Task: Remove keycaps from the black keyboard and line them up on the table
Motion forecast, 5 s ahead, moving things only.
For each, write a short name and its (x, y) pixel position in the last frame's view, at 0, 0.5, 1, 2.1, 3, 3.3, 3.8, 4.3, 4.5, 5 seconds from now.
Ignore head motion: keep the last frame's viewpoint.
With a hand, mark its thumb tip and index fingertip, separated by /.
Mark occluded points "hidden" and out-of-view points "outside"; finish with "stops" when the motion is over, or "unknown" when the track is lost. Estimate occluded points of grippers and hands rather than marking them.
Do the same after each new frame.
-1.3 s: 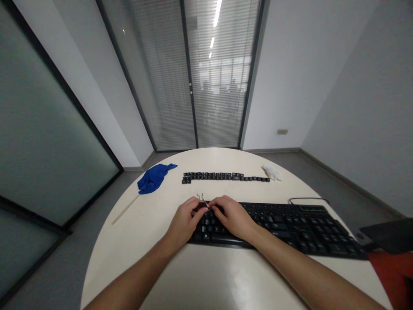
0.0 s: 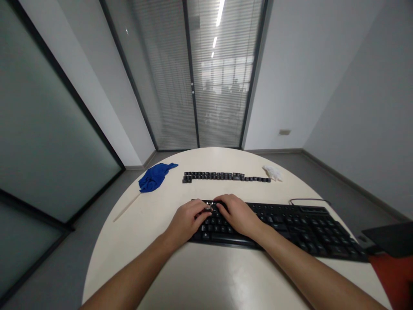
black binder clip: (208, 207) (200, 199) (199, 200) (196, 205) (194, 208) (191, 206) (185, 198) (182, 202) stops
black keycap: hidden hidden hidden hidden (211, 212) (212, 207) (212, 202) (204, 196) (198, 191) (193, 181)
left hand: (210, 212)/(212, 214) (205, 204)/(205, 206) (205, 202)/(205, 204) (207, 207)/(206, 205) (208, 212)/(210, 211) (204, 209)/(205, 207) (193, 199)/(192, 198) (189, 203)/(189, 205) stops
right hand: (218, 204)/(213, 202) (214, 211)/(209, 211) (213, 213)/(207, 213) (212, 214)/(211, 207) (212, 213)/(207, 209) (215, 204)/(210, 202) (216, 201)/(211, 199) (208, 197)/(204, 193) (202, 194)/(199, 190) (196, 183)/(195, 181)

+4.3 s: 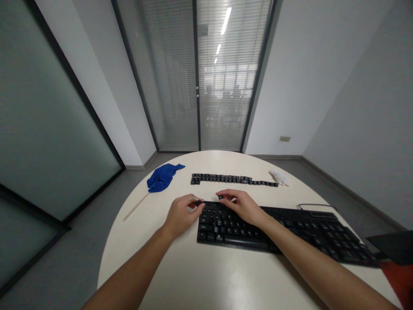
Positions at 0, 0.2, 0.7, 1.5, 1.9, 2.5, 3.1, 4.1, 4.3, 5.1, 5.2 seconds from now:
black keycap: (220, 197) (212, 193) (204, 183) stops
black keycap: hidden hidden hidden hidden hidden (215, 222) (215, 217) (199, 189) stops
left hand: (203, 204)/(203, 206) (203, 204)/(203, 206) (202, 205)/(203, 207) (201, 205)/(202, 207) (200, 204)/(200, 205) (199, 204)/(198, 204) (197, 204)/(196, 207) (194, 202)/(193, 205) stops
right hand: (221, 199)/(217, 195) (213, 196)/(209, 192) (205, 185)/(204, 183) (203, 185)/(203, 180) (204, 189)/(204, 184) (216, 223)/(212, 220) (219, 220)/(212, 215) (202, 190)/(199, 188) stops

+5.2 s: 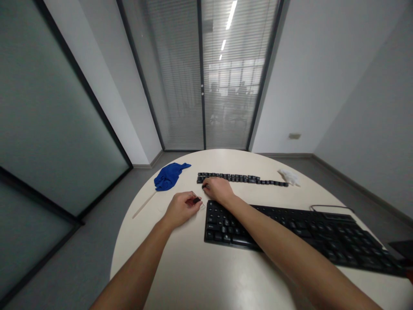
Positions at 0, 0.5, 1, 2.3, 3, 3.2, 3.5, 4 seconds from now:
black binder clip: (196, 200) (196, 200) (196, 200) (209, 205) (215, 207) (215, 206) stops
left hand: (201, 202)/(200, 204) (201, 202)/(200, 204) (201, 203)/(201, 204) (215, 209)/(218, 207) (220, 211)/(222, 210) (220, 211)/(220, 213) (219, 208)/(221, 209) (220, 208)/(222, 211)
right hand: (206, 188)/(204, 186) (207, 188)/(205, 186) (206, 186)/(204, 185) (247, 241)/(236, 213) (238, 245)/(228, 216) stops

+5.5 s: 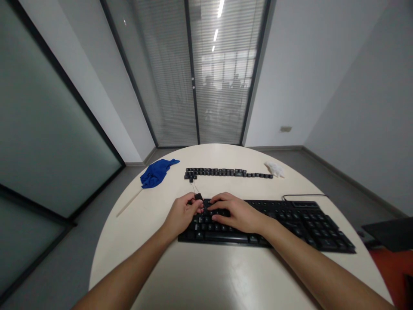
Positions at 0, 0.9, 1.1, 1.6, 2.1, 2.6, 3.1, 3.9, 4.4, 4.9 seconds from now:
black binder clip: (198, 197) (201, 201) (201, 202) (200, 203) (200, 207) (198, 209) (194, 205) (195, 204) (194, 204) (192, 204)
black keycap: hidden hidden hidden hidden (212, 208) (212, 204) (211, 203) (212, 204) (211, 204) (204, 184)
left hand: (203, 200)/(201, 205) (207, 205)/(209, 202) (207, 205)/(209, 203) (206, 207)/(210, 204) (207, 208)/(212, 207) (206, 209)/(211, 210) (202, 206)/(208, 206) (202, 205)/(206, 205) (201, 207)/(205, 206) (198, 207)/(202, 206)
right hand: (214, 219)/(207, 211) (212, 213)/(211, 206) (213, 213)/(211, 206) (214, 216)/(207, 209) (214, 213)/(206, 206) (215, 204)/(209, 202) (215, 203)/(209, 201) (214, 209)/(211, 202) (214, 207)/(210, 202) (207, 187)/(204, 184)

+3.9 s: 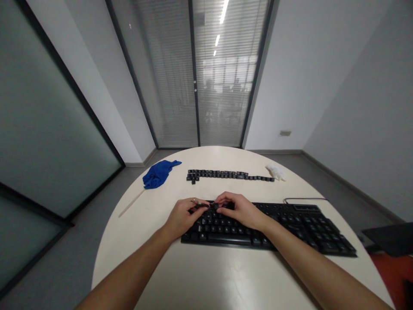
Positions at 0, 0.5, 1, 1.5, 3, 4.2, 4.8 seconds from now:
black binder clip: (199, 205) (197, 206) (195, 205) (196, 205) (199, 201) (208, 201) (205, 202)
black keycap: (216, 206) (216, 205) (208, 186) (201, 179) stops
right hand: (217, 211)/(215, 204) (217, 209)/(214, 204) (210, 189)/(207, 186) (203, 181)/(202, 179) (211, 186)/(208, 180) (220, 210)/(216, 212) (216, 216)/(215, 213)

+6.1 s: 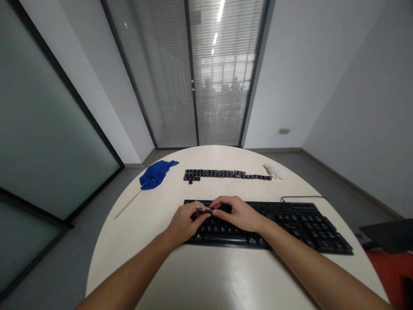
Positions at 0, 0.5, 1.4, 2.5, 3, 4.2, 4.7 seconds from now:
black binder clip: (204, 210) (201, 210) (196, 208) (192, 205) (192, 204) (196, 204) (215, 198)
black keycap: (212, 209) (212, 205) (215, 199) (201, 178) stops
left hand: (208, 213)/(210, 213) (206, 214)/(209, 214) (202, 211)/(199, 212) (198, 208)/(195, 210) (198, 208)/(195, 210) (201, 208)/(200, 208) (216, 203)/(215, 206)
right hand: (214, 213)/(209, 209) (216, 206)/(210, 205) (218, 201)/(212, 196) (205, 179)/(202, 178) (203, 178)/(201, 177) (214, 188)/(214, 185) (224, 206)/(222, 206)

